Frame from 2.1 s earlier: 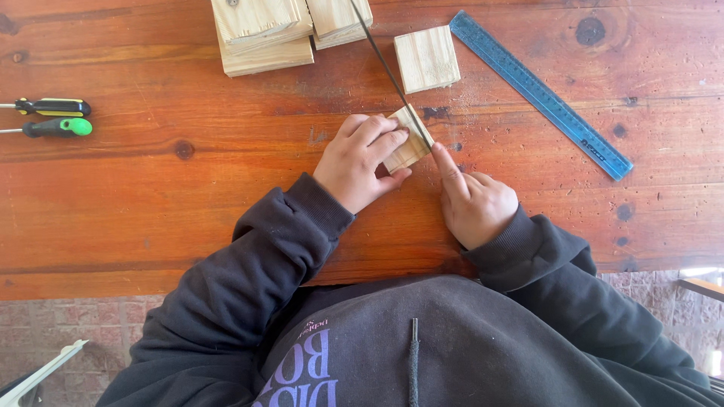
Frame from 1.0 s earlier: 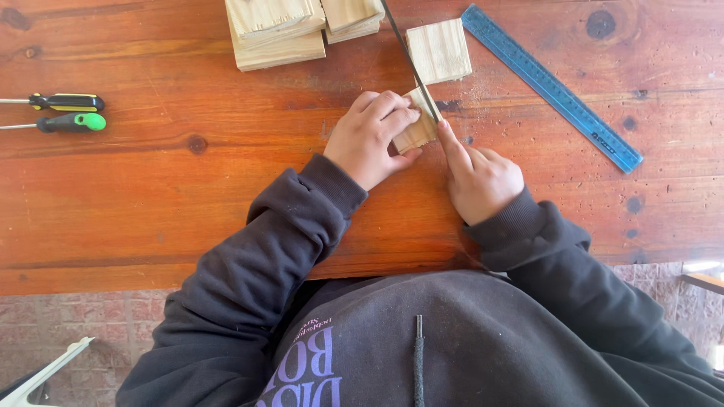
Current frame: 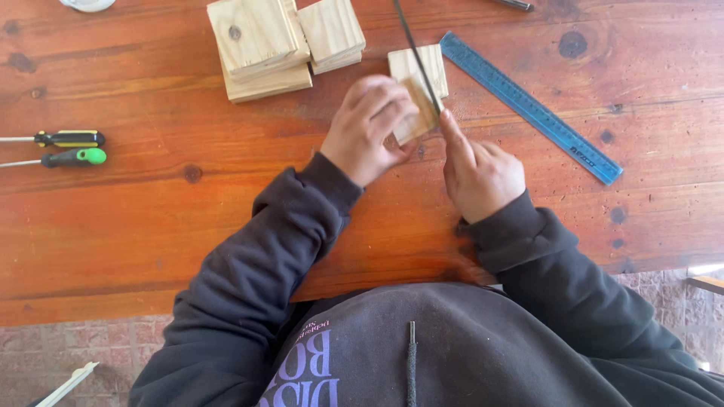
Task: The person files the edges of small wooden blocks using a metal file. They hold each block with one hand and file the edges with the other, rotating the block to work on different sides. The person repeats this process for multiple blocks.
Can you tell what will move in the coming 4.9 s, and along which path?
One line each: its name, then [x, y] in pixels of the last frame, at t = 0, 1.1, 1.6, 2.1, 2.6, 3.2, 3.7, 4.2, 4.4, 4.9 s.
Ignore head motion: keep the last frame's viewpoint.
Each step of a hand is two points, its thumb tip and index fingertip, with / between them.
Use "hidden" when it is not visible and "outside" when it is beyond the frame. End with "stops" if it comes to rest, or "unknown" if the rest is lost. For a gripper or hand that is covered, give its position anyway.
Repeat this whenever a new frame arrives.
thin metal file blade: [417, 57] [434, 41] [434, 35] [433, 30] [432, 25] [430, 18] [431, 19] [431, 24] [425, 12] [430, 25]
small wooden block with pencil lines: [412, 111] [425, 78] stops
left hand: [410, 137]/[413, 113] [432, 108]/[427, 66] [433, 109]/[426, 68] [433, 113]/[428, 71] [433, 112]/[424, 77] [437, 110]/[424, 77] [433, 113]/[424, 80] [434, 114]/[423, 82] [436, 113]/[423, 79] [436, 113]/[427, 76]
right hand: [455, 152]/[443, 113] [460, 122]/[454, 83] [460, 125]/[454, 85] [460, 137]/[455, 98] [462, 140]/[451, 101] [460, 147]/[452, 106] [461, 147]/[453, 108] [462, 151]/[454, 111] [453, 117]/[446, 76] [455, 120]/[451, 80]

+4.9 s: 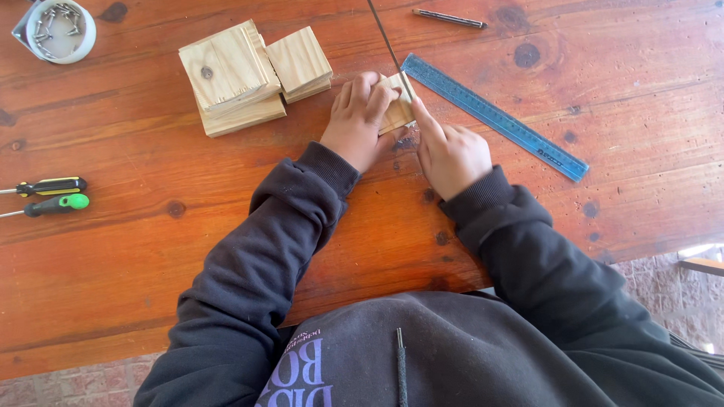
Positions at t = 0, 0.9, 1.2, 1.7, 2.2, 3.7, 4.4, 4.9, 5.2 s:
thin metal file blade: [390, 51] [384, 40] [405, 80] [387, 44] [376, 25] [375, 23] [371, 19] [376, 55] [368, 56]
small wooden block with pencil lines: [394, 104] [392, 104] [396, 103] [391, 104] [388, 103] [389, 103] [386, 103] [383, 109] [377, 110]
left hand: [407, 130]/[393, 97] [405, 131]/[389, 100] [401, 131]/[391, 100] [403, 132]/[390, 102] [398, 129]/[388, 99] [399, 131]/[387, 99] [397, 132]/[387, 96] [394, 136]/[380, 105] [390, 136]/[375, 102]
right hand: [425, 135]/[415, 99] [424, 132]/[411, 91] [448, 193]/[435, 155] [426, 142]/[414, 102] [411, 108]/[401, 70] [415, 113]/[406, 77] [407, 98]/[397, 63] [426, 154]/[411, 119] [422, 160]/[406, 124]

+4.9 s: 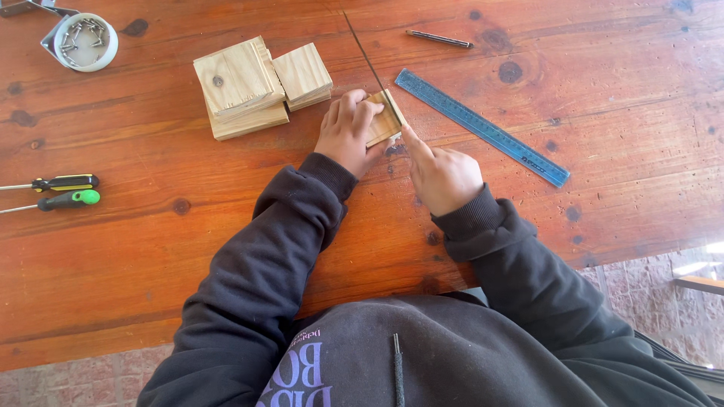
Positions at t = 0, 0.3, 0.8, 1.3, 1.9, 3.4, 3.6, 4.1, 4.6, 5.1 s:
thin metal file blade: [372, 69] [365, 70] [368, 73] [369, 74] [369, 74] [344, 57] [345, 57] [346, 56] [350, 63] [353, 68]
small wooden block with pencil lines: [379, 119] [373, 119] [369, 115] [369, 115] [369, 115] [355, 101] stops
stack of small wooden blocks: [302, 76] [302, 76] [302, 76] [299, 71] [271, 76] stops
stack of large wooden blocks: [240, 86] [240, 86] [240, 86] [234, 85] [208, 90] stops
left hand: [388, 143]/[376, 114] [385, 144]/[371, 112] [340, 96]/[350, 83] [333, 93]/[332, 78] [301, 97]/[301, 86] [372, 130]/[342, 78] [369, 130]/[344, 79] stops
right hand: [418, 160]/[404, 127] [414, 164]/[399, 131] [415, 168]/[402, 131] [413, 169]/[400, 130] [413, 168]/[400, 131] [403, 146]/[385, 110] [402, 147]/[385, 110] [402, 150]/[386, 115] [409, 156]/[391, 124] [414, 162]/[393, 130]

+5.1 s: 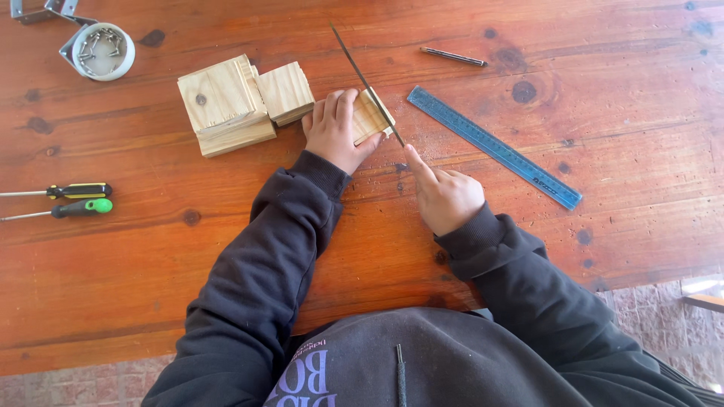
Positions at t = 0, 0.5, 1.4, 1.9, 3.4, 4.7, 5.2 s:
thin metal file blade: [366, 86] [349, 56] [349, 59] [374, 93] [369, 88] [367, 87] [346, 54]
right hand: [424, 181]/[404, 148] [403, 146]/[385, 110] [399, 144]/[385, 110] [425, 191]/[412, 160] [417, 181]/[404, 149] [413, 178]/[402, 146] [398, 147]/[383, 110]

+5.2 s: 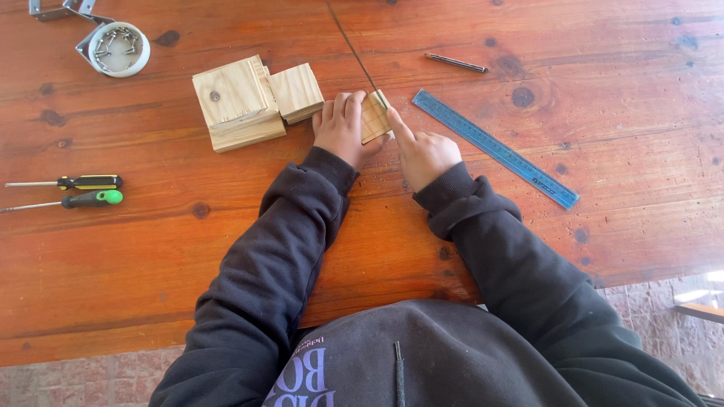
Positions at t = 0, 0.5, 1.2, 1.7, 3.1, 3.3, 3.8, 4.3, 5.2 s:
thin metal file blade: [356, 57] [384, 103] [366, 69] [384, 101] [381, 94] [381, 98] [340, 144] [306, 133] [321, 148]
small wooden block with pencil lines: [371, 116] [374, 116] [372, 117] [374, 115] [367, 113] [367, 115] [339, 166] [326, 175] [328, 174]
left hand: [380, 143]/[363, 96] [383, 142]/[363, 98] [383, 143]/[364, 97] [385, 139]/[364, 95] [382, 122]/[366, 101] [380, 130]/[363, 108] [347, 176]/[341, 153] [333, 185]/[327, 165] [329, 186]/[328, 159]
right hand: [403, 146]/[390, 111] [431, 202]/[418, 168] [410, 156]/[397, 122] [432, 202]/[422, 171] [433, 200]/[419, 165] [433, 199]/[418, 163] [415, 242]/[392, 208] [380, 223]/[358, 192] [393, 239]/[371, 211]

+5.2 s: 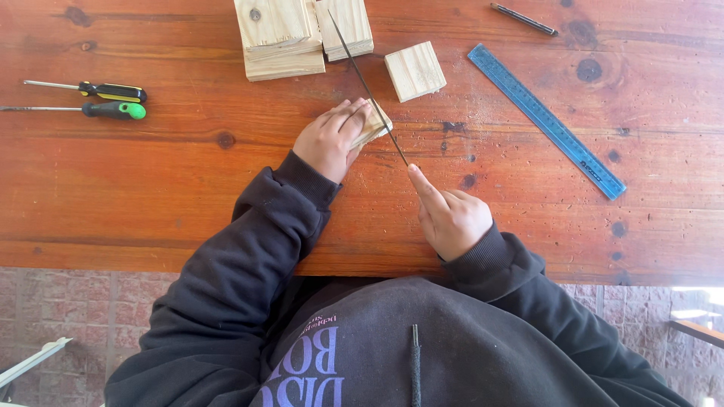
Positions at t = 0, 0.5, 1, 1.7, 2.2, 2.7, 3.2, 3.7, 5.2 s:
thin metal file blade: [368, 92] [367, 93] [446, 77] [468, 60] [465, 62] [459, 57] [454, 56] [449, 36] [445, 26]
small wooden block with pencil lines: [368, 124] [365, 127] [415, 75] [443, 67] [436, 60] [432, 63] stops
left hand: [366, 138]/[371, 108] [384, 153]/[360, 104] [424, 102]/[407, 44] [454, 86]/[443, 42] [443, 76]/[429, 41] [442, 81]/[429, 43] [441, 84]/[429, 47] stops
right hand: [427, 202]/[410, 169] [421, 199]/[407, 165] [466, 170]/[470, 135] [477, 150]/[483, 114] [478, 149]/[486, 111] [476, 147]/[475, 114] [475, 148]/[473, 113] [476, 138]/[471, 97] [463, 113]/[461, 75]

